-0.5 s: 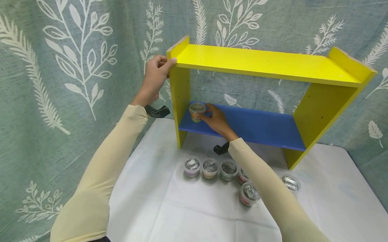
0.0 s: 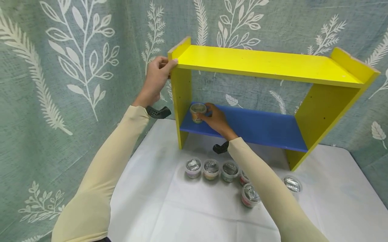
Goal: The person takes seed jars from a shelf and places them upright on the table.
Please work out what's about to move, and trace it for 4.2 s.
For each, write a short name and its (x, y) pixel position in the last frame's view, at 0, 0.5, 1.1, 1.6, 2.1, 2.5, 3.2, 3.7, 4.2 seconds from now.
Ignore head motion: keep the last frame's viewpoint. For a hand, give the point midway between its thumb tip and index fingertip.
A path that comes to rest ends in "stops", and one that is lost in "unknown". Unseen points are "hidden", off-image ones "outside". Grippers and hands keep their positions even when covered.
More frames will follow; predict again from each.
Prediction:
small clear seed jar with foil lid and orange label: (198, 112) (198, 114) (202, 116) (207, 119) (213, 124) (217, 130) (221, 143) (224, 149) (227, 161)
right hand: (194, 109) (193, 109) (196, 111) (200, 114) (206, 119) (211, 125) (215, 138) (218, 146) (220, 157)

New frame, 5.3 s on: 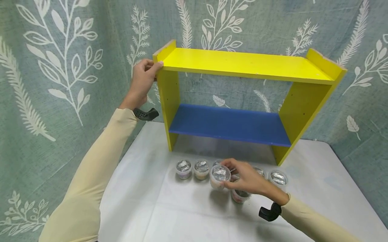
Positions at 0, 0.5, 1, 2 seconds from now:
small clear seed jar with foil lid and orange label: (219, 177) (220, 181) (220, 183) (221, 186)
right hand: (213, 173) (214, 177) (213, 181) (212, 184)

